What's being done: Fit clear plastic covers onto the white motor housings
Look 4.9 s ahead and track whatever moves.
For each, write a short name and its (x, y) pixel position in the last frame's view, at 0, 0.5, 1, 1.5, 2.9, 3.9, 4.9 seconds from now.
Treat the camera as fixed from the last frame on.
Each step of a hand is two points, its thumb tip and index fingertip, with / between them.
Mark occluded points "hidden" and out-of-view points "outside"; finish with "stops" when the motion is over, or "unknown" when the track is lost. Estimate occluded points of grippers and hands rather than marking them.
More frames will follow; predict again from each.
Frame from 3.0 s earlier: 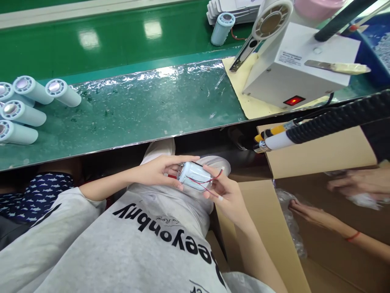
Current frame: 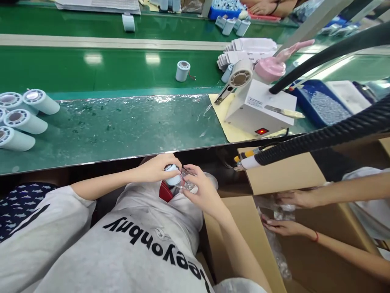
white motor housing: (172, 174) (180, 179) (181, 181) (181, 184) (182, 186) (230, 174) (201, 192)
clear plastic cover: (190, 183) (194, 181) (194, 186) (196, 188) (195, 192) (225, 181) (211, 199)
left hand: (180, 173)/(181, 173) (177, 191)/(190, 170) (178, 195)/(191, 168) (174, 199)/(194, 174) (173, 200)/(193, 174) (217, 183)/(226, 163) (189, 206)/(208, 179)
right hand: (182, 188)/(180, 187) (194, 173)/(194, 185) (186, 195)/(189, 180) (189, 193)/(191, 178) (196, 173)/(183, 184) (225, 165)/(213, 168) (204, 207)/(202, 185)

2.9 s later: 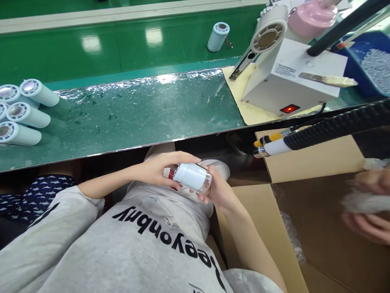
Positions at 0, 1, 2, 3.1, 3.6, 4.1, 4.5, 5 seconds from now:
white motor housing: (192, 177) (254, 163) (216, 184) (186, 36) (185, 40) stops
white motor housing: (39, 92) (39, 92) (39, 92) (44, 102) (47, 106) (138, 120) (182, 161) (191, 166)
clear plastic cover: (207, 182) (241, 169) (225, 190) hidden hidden hidden hidden hidden
clear plastic cover: hidden hidden hidden hidden hidden (216, 174) (202, 164) (207, 167)
left hand: (182, 191)/(204, 163) (232, 171)/(242, 149) (200, 198)/(222, 168) (185, 60)/(175, 41) (62, 80)/(34, 85) (130, 104)/(141, 117) (190, 163)/(193, 158) (189, 180)/(200, 156)
right hand: (208, 162)/(192, 174) (240, 152)/(226, 156) (218, 198)/(214, 175) unknown

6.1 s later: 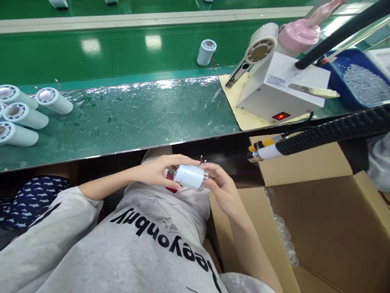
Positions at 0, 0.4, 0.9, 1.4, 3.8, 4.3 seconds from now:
white motor housing: (190, 177) (190, 178) (192, 181) (193, 179) (190, 43) (190, 43)
white motor housing: (55, 100) (55, 100) (55, 100) (55, 100) (140, 137) (182, 164)
clear plastic cover: hidden hidden hidden hidden (230, 186) (198, 176)
left hand: (183, 193)/(202, 165) (182, 193)/(202, 166) (182, 193)/(202, 170) (186, 192)/(199, 162) (155, 122)/(163, 137) (190, 168)/(190, 160)
right hand: (204, 177)/(199, 169) (206, 169)/(198, 172) (201, 163)/(188, 181) (198, 193)/(197, 175) (220, 185)/(218, 169) (187, 177)/(191, 176)

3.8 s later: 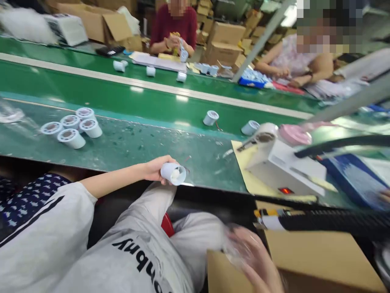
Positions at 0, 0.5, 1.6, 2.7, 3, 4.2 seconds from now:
white motor housing: (173, 173) (196, 206) (200, 218) (202, 224) (202, 228) (204, 228)
clear plastic cover: (235, 247) (203, 223) (210, 230) (212, 235) (211, 240) (213, 237)
left hand: (180, 161)/(180, 174) (198, 213)/(199, 204) (188, 234)/(210, 212) (188, 237)/(213, 217) (187, 240)/(214, 220) (188, 241)/(213, 218)
right hand: (225, 242)/(224, 224) (192, 221)/(196, 221) (198, 237)/(205, 219) (213, 231)/(207, 221) (216, 227)/(202, 225) (206, 246)/(206, 219)

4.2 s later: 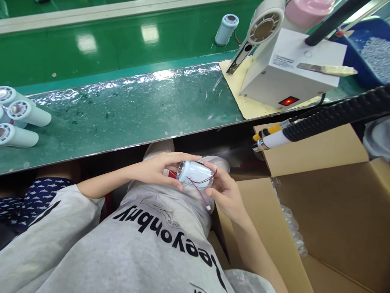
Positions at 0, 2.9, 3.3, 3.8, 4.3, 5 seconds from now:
white motor housing: (195, 175) (198, 19) stops
white motor housing: (30, 113) (161, 153) (180, 174) (188, 163) (197, 161) (208, 163)
clear plastic cover: hidden hidden (203, 163) (206, 169) (211, 167) (224, 172)
left hand: (184, 192)/(205, 161) (165, 138)/(173, 150) (194, 162)/(193, 168) (192, 178)/(195, 156) (194, 176)/(204, 152) (197, 184)/(219, 153)

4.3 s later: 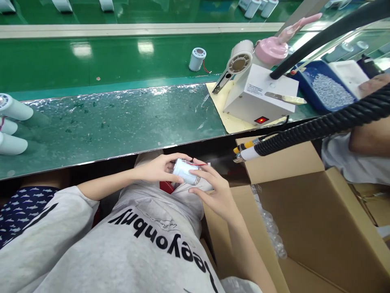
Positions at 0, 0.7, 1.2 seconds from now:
white motor housing: (186, 172) (193, 177) (192, 178)
clear plastic cover: (200, 177) (210, 181) (206, 182)
left hand: (185, 184)/(194, 162) (188, 192)/(206, 164) (186, 194)/(205, 167)
right hand: (190, 185)/(189, 175) (199, 188)/(201, 171) (205, 180)/(200, 171)

